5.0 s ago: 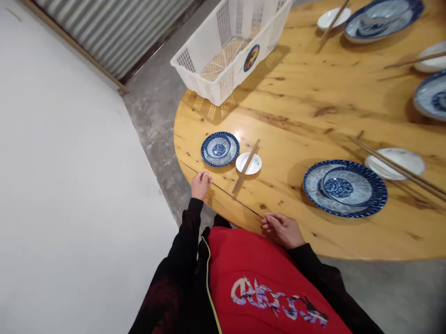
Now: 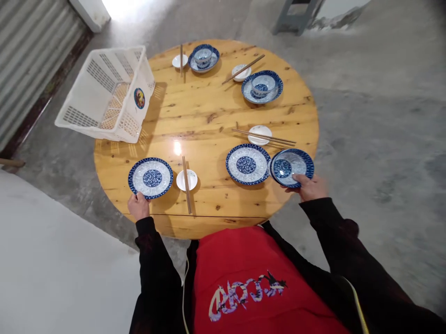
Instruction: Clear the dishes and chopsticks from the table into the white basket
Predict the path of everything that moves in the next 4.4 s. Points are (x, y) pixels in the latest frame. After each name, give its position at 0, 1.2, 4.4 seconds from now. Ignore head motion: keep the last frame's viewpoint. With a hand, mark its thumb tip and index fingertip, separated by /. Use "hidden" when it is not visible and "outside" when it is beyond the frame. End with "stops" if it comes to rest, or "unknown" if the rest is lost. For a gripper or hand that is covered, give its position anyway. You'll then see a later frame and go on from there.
blue and white patterned bowl: (292, 166) (315, 189) (317, 218)
blue and white patterned plate: (151, 178) (248, 162) (249, 172)
blue and white patterned bowl: (289, 170) (311, 191) (313, 219)
left hand: (138, 192)/(142, 197) (229, 169)/(232, 175) (237, 176)/(230, 184)
right hand: (291, 176)/(291, 177) (311, 198)/(311, 197) (313, 225)/(317, 225)

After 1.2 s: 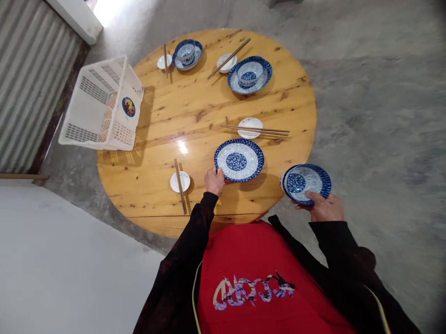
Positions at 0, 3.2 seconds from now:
blue and white patterned bowl: (307, 183) (311, 213)
blue and white patterned plate: (238, 160) (239, 170)
blue and white patterned bowl: (304, 186) (306, 214)
left hand: (220, 169)/(223, 174) (228, 175)/(221, 184)
right hand: (303, 193)/(304, 191) (306, 221)/(312, 221)

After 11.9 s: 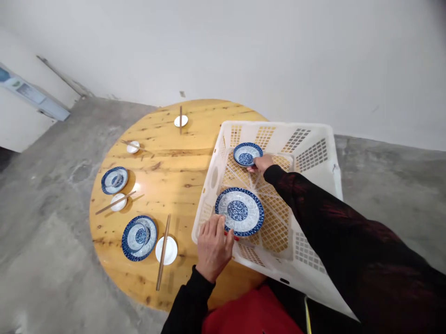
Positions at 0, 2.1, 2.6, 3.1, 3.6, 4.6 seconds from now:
blue and white patterned bowl: (247, 154) (238, 160) stops
left hand: (228, 230)/(227, 218) outside outside outside (52, 277)/(64, 273) (80, 203)/(86, 203)
right hand: (252, 162)/(250, 159) outside outside (54, 326)/(66, 322) (60, 268)/(68, 267) (125, 254)/(122, 255)

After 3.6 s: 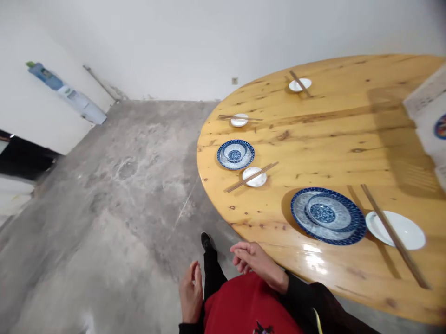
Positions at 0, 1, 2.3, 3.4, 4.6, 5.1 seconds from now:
blue and white patterned bowl: (235, 152) (235, 152) (280, 186) (339, 210) (335, 211) (366, 282)
blue and white patterned plate: (236, 155) (236, 155) (236, 155) (236, 155) (236, 150) (261, 140)
blue and white patterned bowl: (328, 212) (328, 212) (328, 212) hidden (329, 210) (361, 275)
left hand: (198, 266)/(200, 262) (204, 174)/(207, 176) (267, 177)/(261, 182) (221, 175)/(223, 178) (223, 156)/(224, 158) (242, 146)/(239, 150)
right hand: (232, 251)/(231, 252) (338, 231)/(336, 232) (306, 190)/(299, 197) (360, 223)/(353, 227) (329, 215)/(334, 219) (358, 281)/(352, 289)

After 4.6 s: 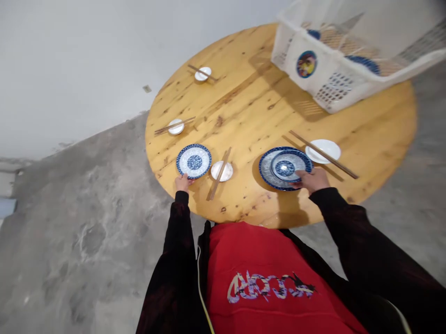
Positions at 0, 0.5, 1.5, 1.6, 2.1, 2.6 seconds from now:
blue and white patterned bowl: (291, 166) (343, 206) (364, 234) (363, 232) (359, 231) hidden
blue and white patterned plate: (194, 161) (209, 145) (280, 165) stops
blue and white patterned bowl: (289, 169) (338, 207) (359, 234) (357, 232) (354, 231) hidden
left hand: (186, 173)/(189, 175) (197, 159)/(197, 163) (261, 168)/(261, 174) stops
right hand: (290, 171)/(295, 173) (339, 211)/(340, 219) (354, 236)/(358, 246) (352, 233)/(356, 244) (353, 233)/(349, 240) unknown

